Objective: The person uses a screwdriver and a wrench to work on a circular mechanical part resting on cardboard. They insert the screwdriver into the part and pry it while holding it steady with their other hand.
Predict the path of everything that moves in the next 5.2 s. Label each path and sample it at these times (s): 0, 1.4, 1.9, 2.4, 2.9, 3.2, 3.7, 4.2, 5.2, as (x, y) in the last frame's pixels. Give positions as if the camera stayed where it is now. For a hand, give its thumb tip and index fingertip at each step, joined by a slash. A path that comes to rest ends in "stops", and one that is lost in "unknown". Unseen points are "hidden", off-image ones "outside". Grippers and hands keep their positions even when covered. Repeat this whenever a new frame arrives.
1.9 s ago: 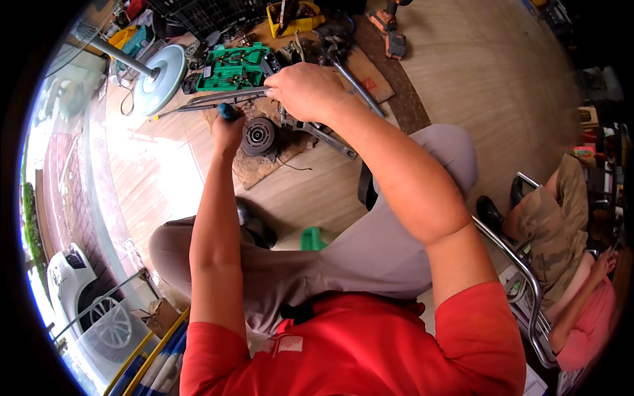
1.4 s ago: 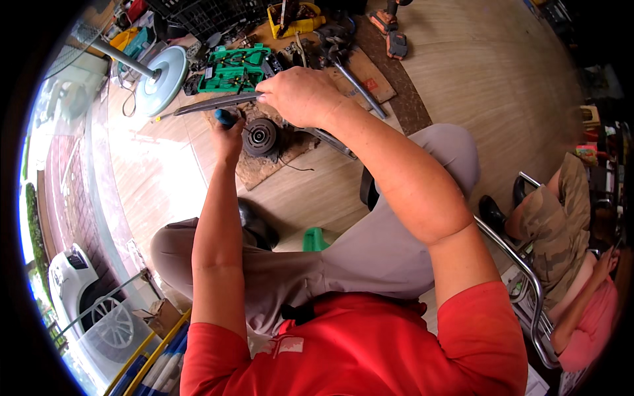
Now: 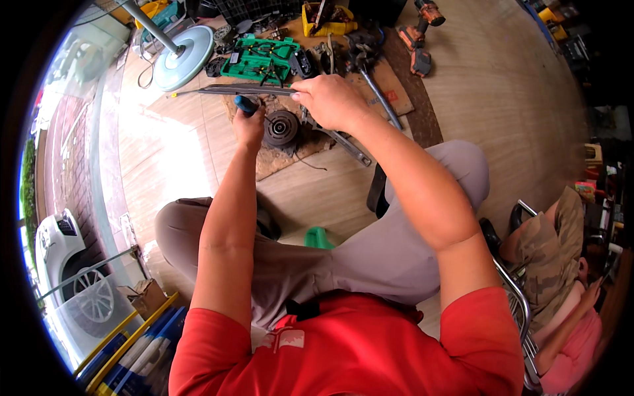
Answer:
blue-handled screwdriver: (245, 105) (240, 113) (240, 113) (235, 115) (252, 112) (246, 108) (244, 115) (239, 123) (252, 114)
long flat metal bar: (256, 90) (259, 92) (263, 132) (257, 139) (308, 70) (318, 62) (289, 98) (267, 129) (301, 72)
left hand: (264, 107)/(260, 107) (259, 111)/(254, 111) (259, 113)/(253, 116) (257, 113)/(254, 115) (267, 115)/(263, 113) (263, 112)/(261, 111) (261, 117)/(258, 119) (259, 120)/(256, 121) (268, 116)/(265, 115)
right hand: (297, 95)/(297, 94) (295, 98)/(299, 98) (272, 148)/(278, 159) (266, 162)/(274, 165) (299, 102)/(301, 111) (310, 93)/(311, 104) unknown

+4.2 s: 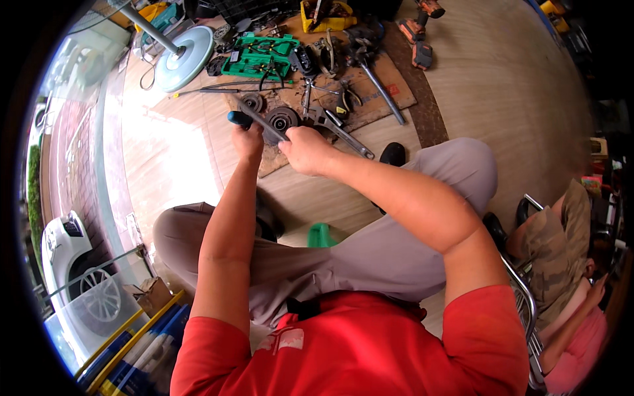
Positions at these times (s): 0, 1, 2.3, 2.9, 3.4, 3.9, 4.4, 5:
blue-handled screwdriver: (240, 120) (252, 111) (249, 124) (251, 121) (271, 108) (268, 110) (270, 105) (268, 102)
long flat metal bar: (266, 125) (296, 66) (266, 92) (259, 115) (291, 62) (287, 66) (280, 102) (275, 95)
left hand: (260, 116)/(257, 118) (268, 112)/(266, 111) (269, 120)/(263, 124) (269, 119)/(266, 121) (288, 111)/(280, 108) (284, 114)/(276, 111) (285, 108)/(276, 105) (284, 108)/(275, 104)
right hand: (280, 141)/(291, 143) (303, 89)/(303, 97) (291, 119)/(303, 128) (284, 135)/(295, 139) (301, 87)/(309, 102) (301, 92)/(311, 99) (307, 119)/(320, 118) (307, 118)/(319, 117)

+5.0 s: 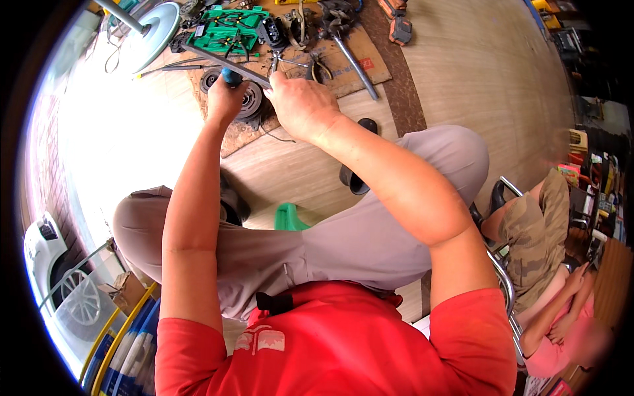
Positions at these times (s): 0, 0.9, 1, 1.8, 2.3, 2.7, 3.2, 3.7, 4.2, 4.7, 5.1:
long flat metal bar: (236, 68) (237, 61) (235, 61) (235, 71) (233, 74) (235, 74) (232, 71) (234, 40) (235, 64) (233, 70) (241, 69)
right hand: (270, 92)/(284, 92) (267, 84)/(281, 84) (266, 84)/(280, 85) (266, 89)/(279, 88) (266, 95)/(276, 92) (267, 93)/(277, 90) (255, 87)/(270, 86) (256, 55)/(271, 57) (273, 79)/(286, 78) (275, 81)/(288, 78) (277, 82)/(291, 82)

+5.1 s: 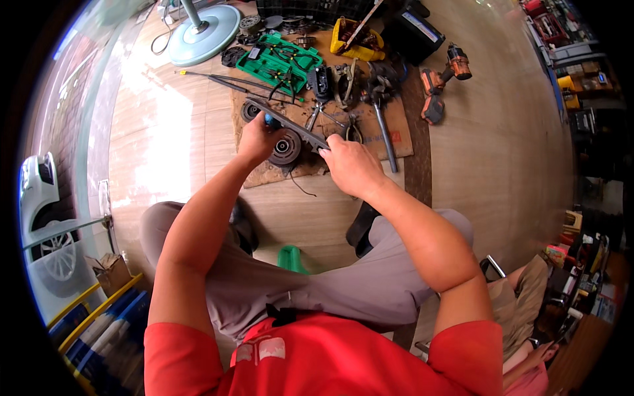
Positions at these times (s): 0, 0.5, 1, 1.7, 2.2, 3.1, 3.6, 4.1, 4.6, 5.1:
long flat metal bar: (294, 127) (291, 123) (292, 123) (294, 104) (290, 119) (276, 114) (283, 124) (282, 127) (280, 121) (280, 127)
right hand: (324, 151)/(335, 154) (321, 146)/(331, 147) (321, 146)/(332, 147) (324, 139)/(334, 140) (320, 144)/(331, 146) (313, 147)/(324, 145) stops

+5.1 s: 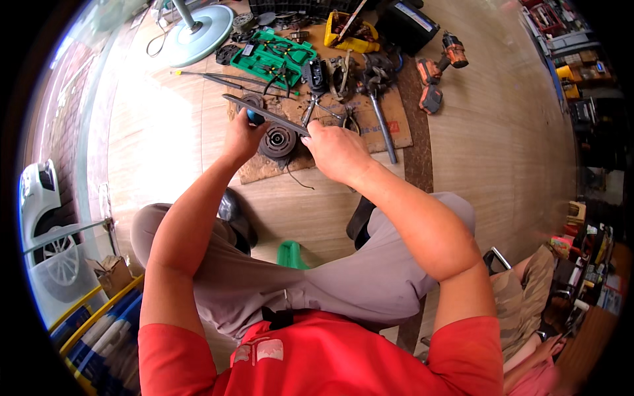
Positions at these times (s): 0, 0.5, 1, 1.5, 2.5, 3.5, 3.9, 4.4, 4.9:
blue-handled screwdriver: (255, 118) (252, 119) (255, 121) (254, 123) (255, 129) (258, 131) (259, 132) stops
left hand: (268, 123)/(257, 117) (266, 126)/(256, 120) (269, 127)/(258, 123) (268, 128)/(258, 122) (269, 136)/(259, 127) (262, 141)/(267, 128) stops

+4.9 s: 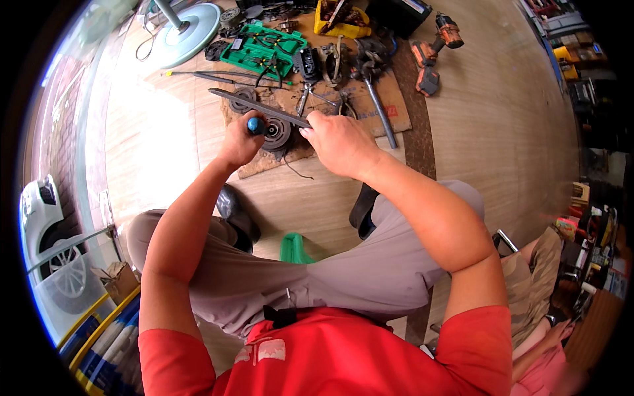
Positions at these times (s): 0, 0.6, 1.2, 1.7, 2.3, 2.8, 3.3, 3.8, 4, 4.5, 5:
blue-handled screwdriver: (256, 126) (257, 127) (257, 118) (260, 114) (261, 113) (255, 106) (253, 108) (253, 110) (252, 111) stops
long flat metal bar: (266, 110) (270, 124) (276, 107) (273, 109) (276, 109) (269, 97) (266, 100) (268, 102) (272, 109) (268, 105) (262, 107)
left hand: (259, 134)/(264, 123) (260, 134)/(265, 122) (267, 127)/(267, 115) (275, 118)/(265, 112) (275, 117)/(264, 109) (269, 113)/(260, 103) (263, 114)/(257, 102) (262, 118)/(258, 108) (261, 117)/(257, 108) stops

